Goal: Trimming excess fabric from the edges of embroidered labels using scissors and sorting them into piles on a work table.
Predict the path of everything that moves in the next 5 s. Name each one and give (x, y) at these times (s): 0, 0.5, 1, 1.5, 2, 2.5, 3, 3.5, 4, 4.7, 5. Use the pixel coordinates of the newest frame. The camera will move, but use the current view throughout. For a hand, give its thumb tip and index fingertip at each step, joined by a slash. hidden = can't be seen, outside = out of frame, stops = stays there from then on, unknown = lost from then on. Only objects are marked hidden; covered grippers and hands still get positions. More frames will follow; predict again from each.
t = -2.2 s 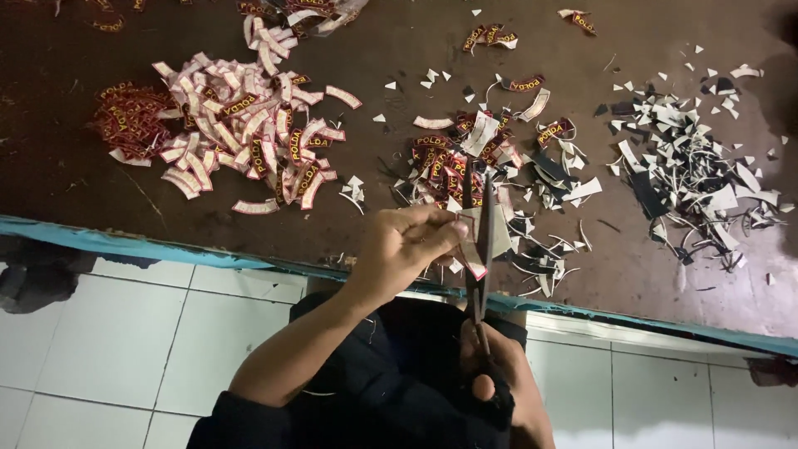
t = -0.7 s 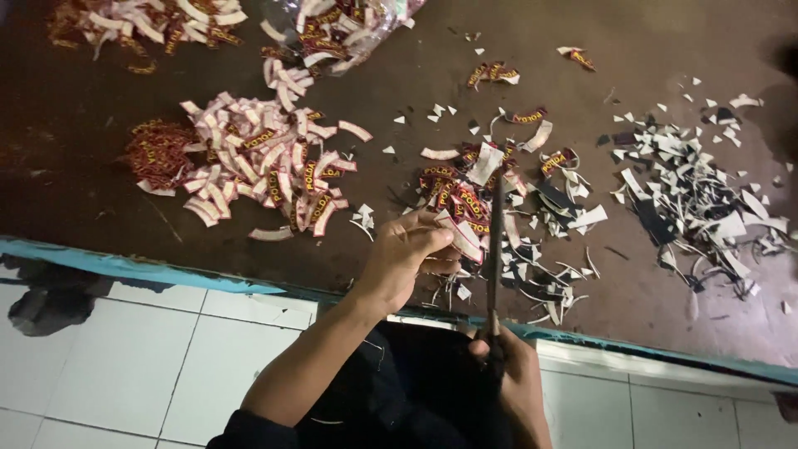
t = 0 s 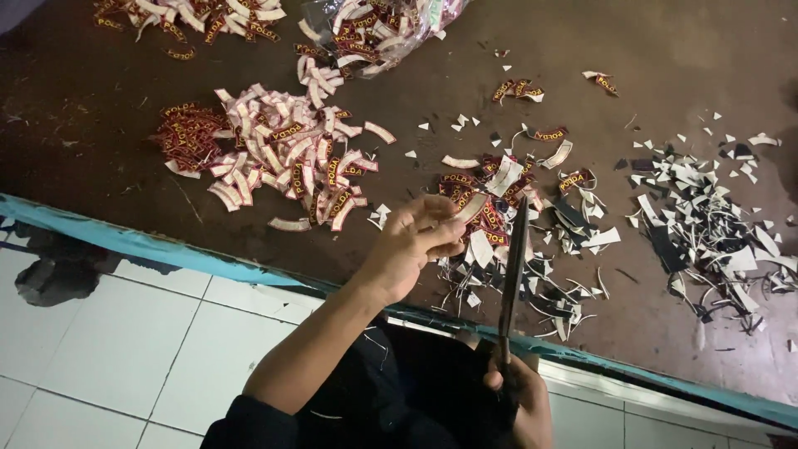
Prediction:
large dark metal scissors: (506, 322) (489, 326) (480, 313) (484, 321) (482, 322) (483, 322) (484, 323) (496, 321) (506, 328) (490, 335) (478, 340)
curved red-edged embroidered label: (469, 210) (451, 223) (463, 240) (473, 250) (468, 254) (468, 253) (469, 252) (466, 252) (467, 238) (455, 240) (456, 238)
left hand: (461, 229)/(454, 221) (447, 226)/(442, 216) (463, 252)/(449, 248) (469, 258)/(471, 259) (463, 263)/(470, 258) (468, 262)/(474, 262) (464, 262)/(472, 259) (468, 254)/(469, 244) (454, 240)/(464, 223) (453, 249)/(457, 241) (454, 259)/(448, 211)
right hand: (484, 367)/(488, 380) (485, 394)/(480, 394) (470, 377)/(470, 382) (487, 392)/(488, 390) (488, 394)/(487, 392) (490, 395)/(490, 394) (483, 394)/(486, 393) (481, 378)/(488, 390) (496, 385)/(495, 393) (486, 405)/(484, 403) (475, 411)/(479, 407)

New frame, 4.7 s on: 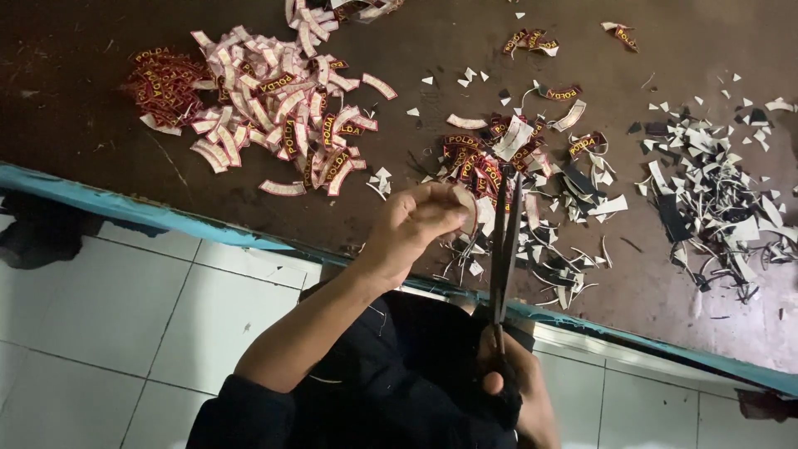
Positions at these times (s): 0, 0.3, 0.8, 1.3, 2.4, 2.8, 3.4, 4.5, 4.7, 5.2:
curved red-edged embroidered label: (466, 208) (467, 205) (469, 209) (465, 204) (468, 212) (473, 214) (475, 218) (476, 226) (476, 228) (471, 230)
left hand: (464, 218)/(468, 209) (464, 228)/(458, 176) (472, 226)/(447, 167) (466, 224)/(447, 165) (463, 227)/(459, 192) (468, 230)/(464, 200) (472, 230)/(470, 203) (470, 240)/(467, 207) (471, 241)/(466, 208) (464, 224)/(474, 230)
right hand: (494, 377)/(487, 372) (485, 384)/(483, 376) (481, 375)/(485, 374) (474, 361)/(482, 371) (481, 375)/(486, 375) (483, 377)/(484, 372) (481, 369)/(484, 373) (489, 380)/(495, 374) (485, 375)/(491, 374) (502, 386)/(499, 375)

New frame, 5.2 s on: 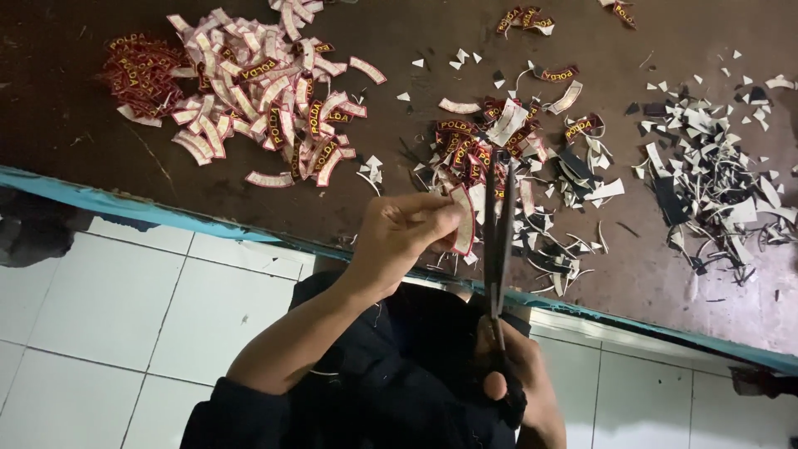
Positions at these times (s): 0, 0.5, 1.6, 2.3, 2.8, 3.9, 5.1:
large dark metal scissors: (494, 301) (484, 298) (485, 300) (485, 298) (483, 304) (535, 268) (503, 308)
curved red-edged embroidered label: (464, 220) (466, 228) (464, 231) (463, 231) (464, 236) (481, 247) (336, 220)
left hand: (457, 214)/(468, 220) (463, 228)/(467, 222) (461, 227)/(467, 226) (460, 224)/(467, 228) (464, 231)/(468, 237) (477, 244)/(484, 251) (340, 222)/(338, 214)
right hand: (498, 380)/(495, 365) (484, 373)/(486, 365) (487, 370)/(486, 365) (470, 353)/(486, 362) (493, 380)/(491, 368) (500, 325)/(480, 307) (470, 351)/(476, 364)

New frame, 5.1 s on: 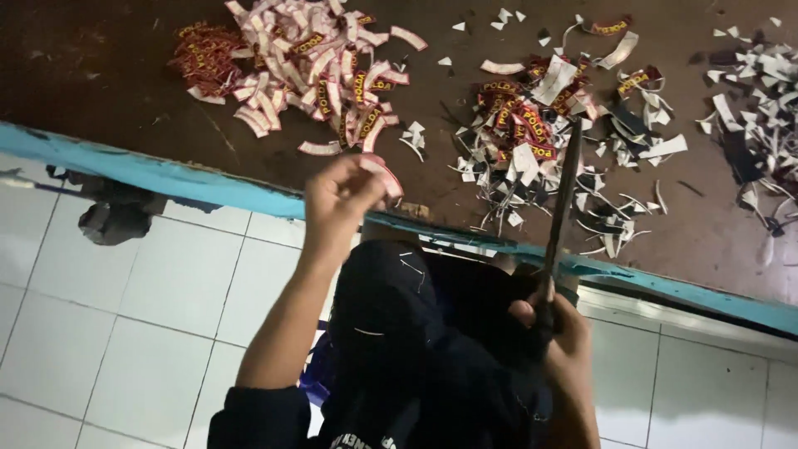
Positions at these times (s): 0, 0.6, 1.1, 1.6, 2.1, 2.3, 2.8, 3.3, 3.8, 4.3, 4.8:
large dark metal scissors: (550, 264) (552, 268) (552, 267) (552, 266) (553, 265) (552, 265) (550, 267) (564, 274) stops
white and black fabric scrap: (525, 162) (525, 162) (525, 162) (534, 155) (536, 175) (537, 183) hidden hidden hidden hidden hidden
curved pale pink label: (574, 158) (574, 158) (574, 158) (574, 158) (574, 158) (574, 158) (574, 158) (574, 148) (574, 136) (575, 121) (357, 86)
left hand: (387, 177)/(386, 170) (440, 161)/(418, 114) (508, 155)/(508, 146) (535, 149)/(525, 153) (522, 184)/(528, 181) (521, 192)/(534, 191) (542, 171)/(555, 163) (574, 158)/(588, 162) (564, 153)/(580, 151) (589, 110)/(582, 111) (363, 81)/(354, 63)
right hand: (515, 305)/(521, 320) (524, 307)/(527, 304) (528, 306)/(531, 312) (522, 304)/(530, 315) (523, 303)/(526, 311) (523, 302)/(531, 316) (522, 304)/(529, 315) (537, 307)/(535, 322) stops

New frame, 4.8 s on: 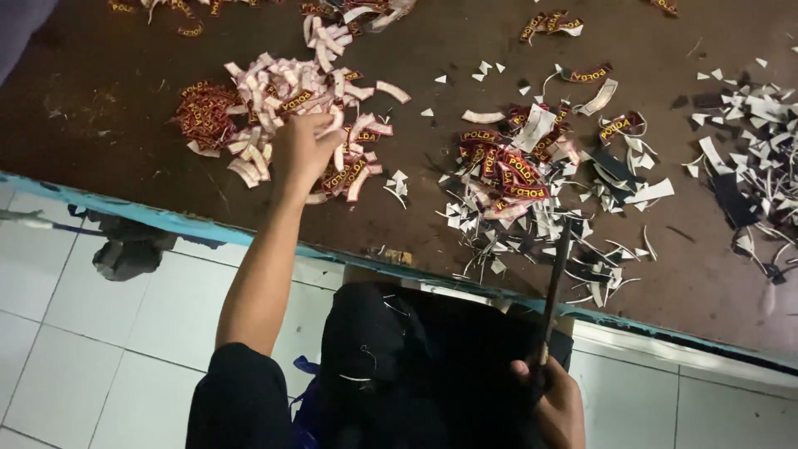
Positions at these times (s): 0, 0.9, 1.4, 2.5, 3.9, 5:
large dark metal scissors: (547, 324) (548, 324) (546, 325) (560, 310) (598, 296) (495, 361)
curved pale pink label: (337, 140) (373, 128) stops
curved embroidered label with white backing: hidden hidden hidden (474, 221) (510, 307) (473, 281)
left hand: (342, 134)/(334, 117) (418, 236)/(408, 185) (474, 171)/(478, 155) (489, 237)/(496, 223) (509, 307)/(515, 297) (465, 290)/(474, 280)
right hand: (515, 361)/(517, 369) (514, 360)/(515, 372) (514, 362)/(517, 383) (522, 346)/(512, 342) (514, 314)/(540, 329) (491, 436)/(497, 424)

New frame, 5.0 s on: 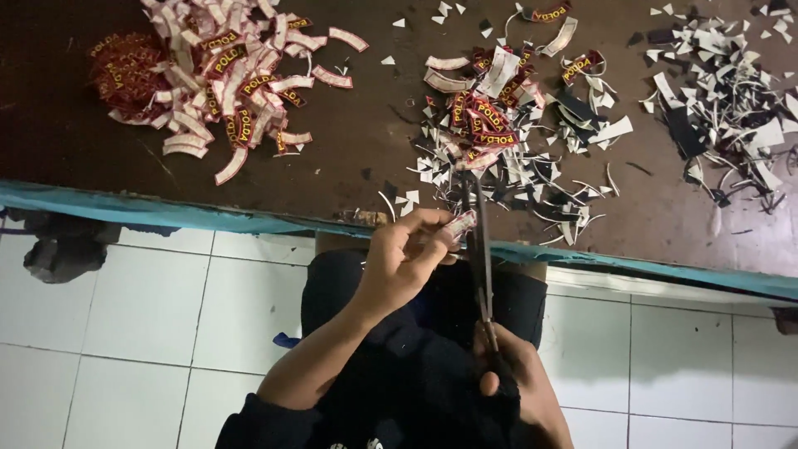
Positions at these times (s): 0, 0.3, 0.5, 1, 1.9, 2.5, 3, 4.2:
large dark metal scissors: (484, 304) (482, 300) (479, 303) (476, 306) (479, 306) (495, 300) (472, 317) (469, 318)
curved embroidered label with white backing: (456, 228) (453, 231) (451, 229) (451, 234) (449, 236) (434, 220) (427, 206) (427, 220)
left hand: (450, 238)/(457, 227) (444, 244)/(454, 233) (452, 239)/(458, 229) (453, 245)/(459, 241) (452, 243)/(458, 245) (436, 226)/(441, 210) (425, 208)/(415, 199) (438, 230)/(437, 216)
right hand: (489, 374)/(488, 363) (482, 368)/(488, 364) (481, 374)/(487, 367) (481, 380)/(481, 368) (481, 375)/(483, 372) (485, 364)/(491, 368) (476, 387)/(476, 377) (477, 393)/(476, 380)

